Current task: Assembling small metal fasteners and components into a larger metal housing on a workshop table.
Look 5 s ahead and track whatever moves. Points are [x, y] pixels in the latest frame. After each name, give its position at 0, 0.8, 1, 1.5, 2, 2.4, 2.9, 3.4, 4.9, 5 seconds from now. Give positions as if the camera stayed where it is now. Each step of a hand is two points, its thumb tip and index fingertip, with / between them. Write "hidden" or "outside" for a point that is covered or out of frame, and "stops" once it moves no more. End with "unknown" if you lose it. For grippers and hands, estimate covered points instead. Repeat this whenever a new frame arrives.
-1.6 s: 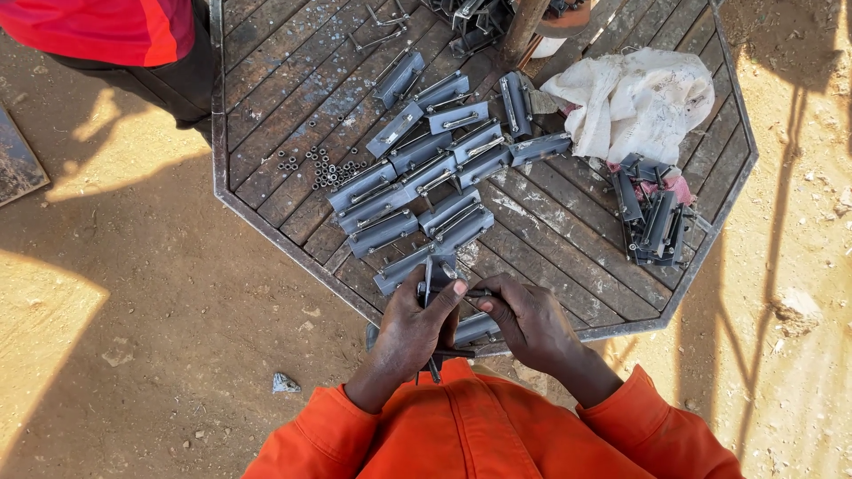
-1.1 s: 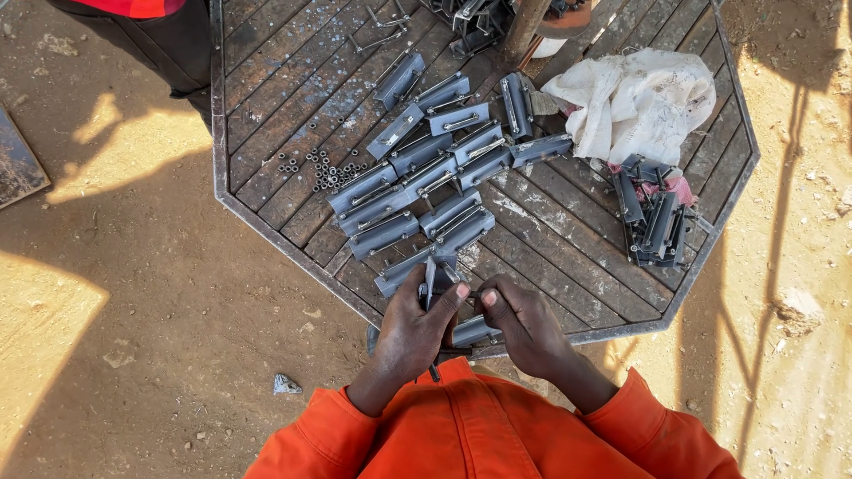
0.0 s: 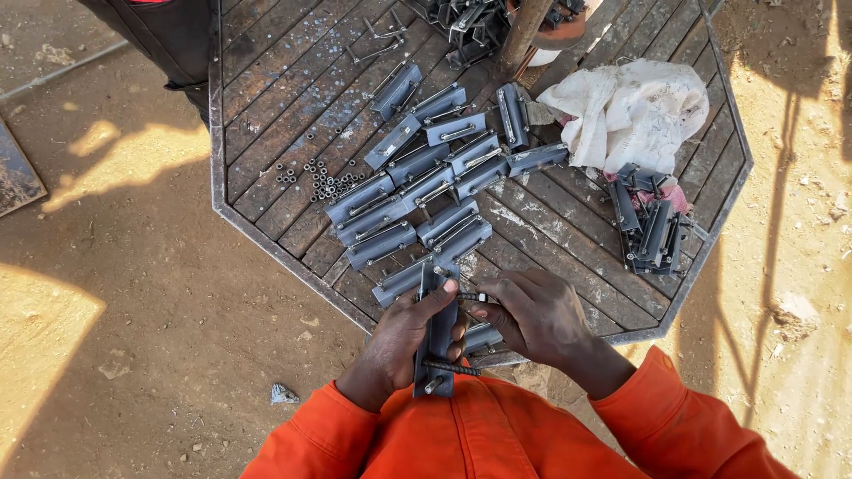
grey metal angle bracket with bolts: [437, 333] [439, 339] [440, 338] [449, 324] [452, 328] [451, 322] [432, 310] [429, 307] [426, 295] [427, 295]
left hand: [455, 280]/[465, 300] [444, 277]/[473, 302] [443, 277]/[478, 309] [456, 269]/[479, 290] [465, 266]/[473, 293] [470, 278]/[473, 277] [431, 257]/[435, 267] [416, 246]/[430, 266] [417, 244]/[423, 251] [419, 243]/[425, 254]
right hand: [474, 305]/[474, 288] [501, 286]/[479, 303] [503, 281]/[493, 304] [507, 304]/[498, 303] [494, 286]/[500, 288] [500, 295]/[497, 305] [493, 300]/[478, 286] [482, 304]/[456, 288] [476, 307]/[473, 321] [475, 304]/[471, 325]

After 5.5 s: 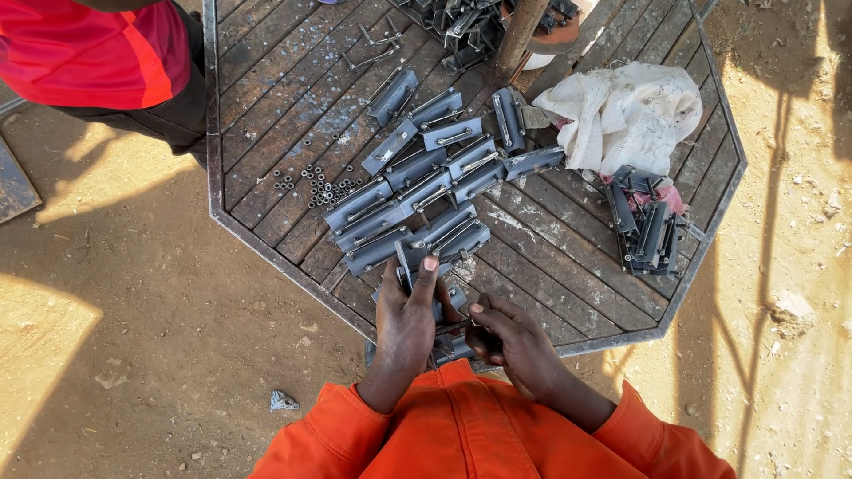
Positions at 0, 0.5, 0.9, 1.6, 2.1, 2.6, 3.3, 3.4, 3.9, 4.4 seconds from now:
grey metal angle bracket with bolts: [431, 306] [425, 301] [430, 309] [424, 316] [421, 314] [422, 305] [427, 296] [426, 297] [433, 304] [447, 330]
left hand: [429, 256]/[433, 260] [410, 251]/[398, 252] [414, 257]/[418, 269] [407, 264]/[414, 276] [402, 261]/[385, 272] [408, 253]/[413, 256] [422, 247]/[430, 254] [417, 245]/[423, 259] [431, 253]/[433, 268] [444, 269]/[461, 289]
right hand: [473, 307]/[469, 323] [483, 297]/[475, 299] [482, 304]/[472, 307] [480, 320]/[464, 310] [473, 320]/[459, 311] [473, 308]/[474, 329] [477, 290]/[483, 330] [473, 307]/[463, 312] [478, 316]/[472, 328] [480, 310]/[491, 335]

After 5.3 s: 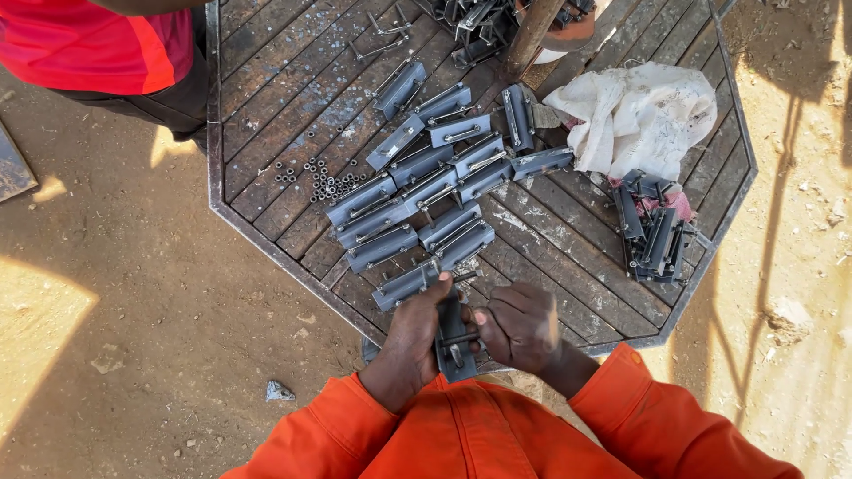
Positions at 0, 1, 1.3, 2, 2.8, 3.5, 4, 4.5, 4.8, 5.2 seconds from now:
grey metal angle bracket with bolts: [453, 333] [453, 317] [460, 330] [435, 298] [453, 313] [456, 325] [462, 318] [458, 323] [458, 329] [458, 332]
small steel hex nut: hidden hidden hidden hidden [486, 261] [488, 264] [491, 266] [487, 272] [489, 278] [490, 283]
left hand: [446, 276]/[465, 299] [456, 258]/[479, 276] [474, 269]/[491, 293] [440, 250]/[410, 252] [438, 255]/[444, 278] [446, 266]/[452, 279] [448, 256]/[464, 266] [445, 261]/[448, 284] [448, 268]/[458, 287] [448, 271]/[461, 282]
right hand: [480, 312]/[495, 332] [469, 269]/[490, 262] [470, 278]/[513, 276] [511, 230]/[506, 263] [495, 262]/[484, 257] [488, 270]/[484, 271] [495, 267]/[476, 258] [490, 280]/[483, 263] [495, 281]/[485, 272] [494, 293]/[482, 274]

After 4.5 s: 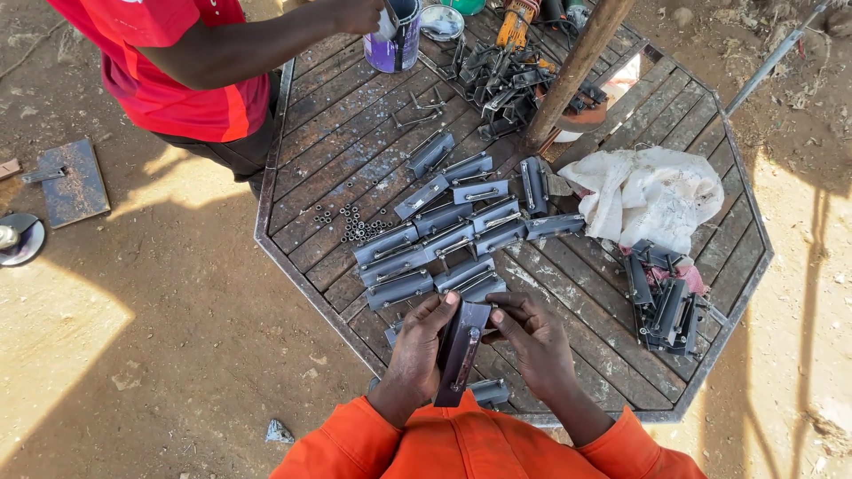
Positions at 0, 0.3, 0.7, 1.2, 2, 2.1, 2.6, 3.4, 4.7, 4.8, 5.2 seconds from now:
left hand: [454, 292]/[455, 315] [456, 299]/[463, 317] [456, 301]/[468, 314] [452, 298]/[462, 312] [455, 296]/[463, 312] [453, 294]/[456, 313] [458, 293]/[459, 315] [452, 287]/[461, 309] [454, 293]/[460, 308] [452, 291]/[459, 309] [458, 295]/[474, 310]
right hand: [494, 315]/[490, 300] [498, 316]/[490, 308] [497, 327]/[487, 310] [495, 326]/[486, 311] [497, 315]/[489, 320] [495, 321]/[488, 307] [498, 309]/[484, 309] [495, 316]/[487, 298] [499, 319]/[495, 310] [499, 317]/[493, 309] [503, 308]/[493, 330]

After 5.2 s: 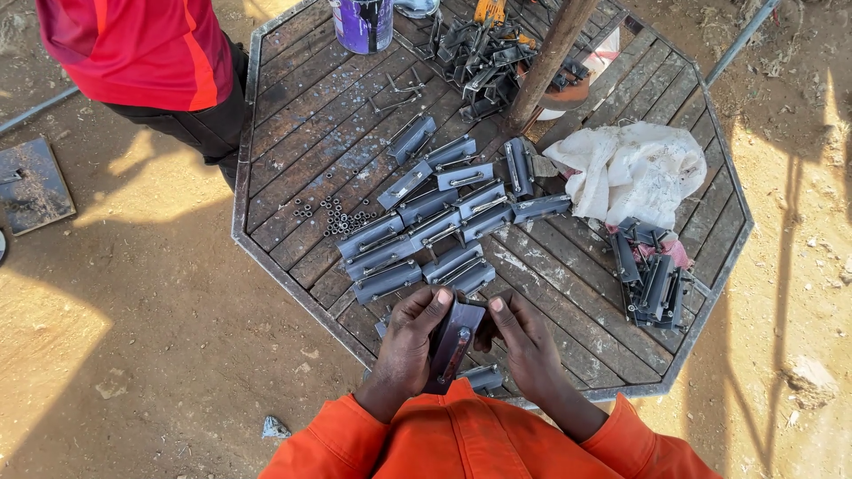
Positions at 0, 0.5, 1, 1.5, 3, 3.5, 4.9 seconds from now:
grey metal angle bracket with bolts: [454, 346] [453, 345] [451, 347] [447, 350] [380, 362] [346, 354] [390, 318]
left hand: [448, 291]/[465, 305] [447, 292]/[457, 314] [446, 294]/[460, 312] [440, 294]/[444, 318] [373, 315]/[391, 323] [312, 310]/[335, 317] [396, 283]/[375, 265]
right hand: [495, 301]/[485, 323] [502, 299]/[483, 311] [486, 309]/[479, 316] [481, 324]/[482, 305] [408, 317]/[412, 345] [355, 194]/[366, 196] [432, 356]/[428, 343]

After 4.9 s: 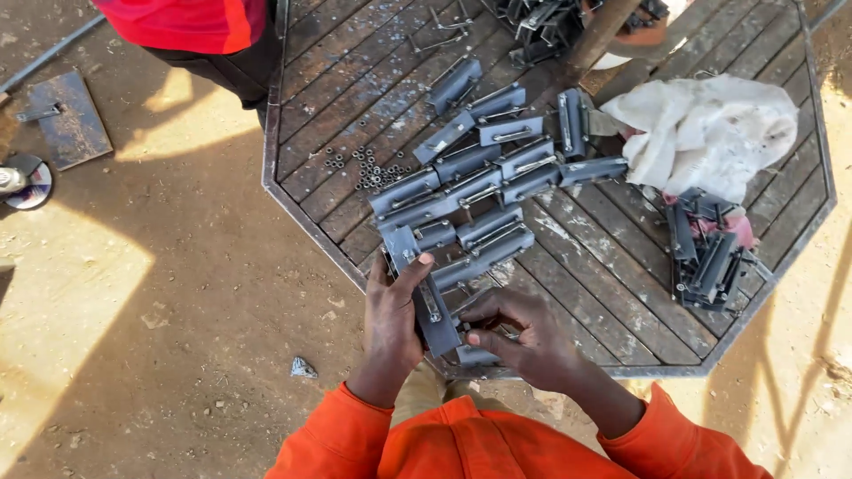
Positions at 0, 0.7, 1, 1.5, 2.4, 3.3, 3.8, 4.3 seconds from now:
grey metal angle bracket with bolts: [422, 293] [506, 325] [516, 324] [524, 329] [532, 323] [532, 302] [534, 314] [538, 343]
small steel hex nut: [465, 326] [548, 360] [564, 356] [570, 366] [580, 364] hidden hidden [566, 396]
left hand: [430, 257]/[405, 232] [523, 289]/[470, 265] [537, 290]/[477, 270] [530, 295]/[514, 285] [539, 293]/[519, 254] [542, 276]/[526, 231] [547, 294]/[536, 254] [551, 299]/[551, 286]
right hand: [467, 337]/[463, 322] [558, 357]/[546, 365] [577, 340]/[564, 382] [577, 373]/[559, 364] [590, 373]/[571, 354] [592, 352]/[582, 348] [578, 321]/[577, 356] [596, 311]/[582, 301]

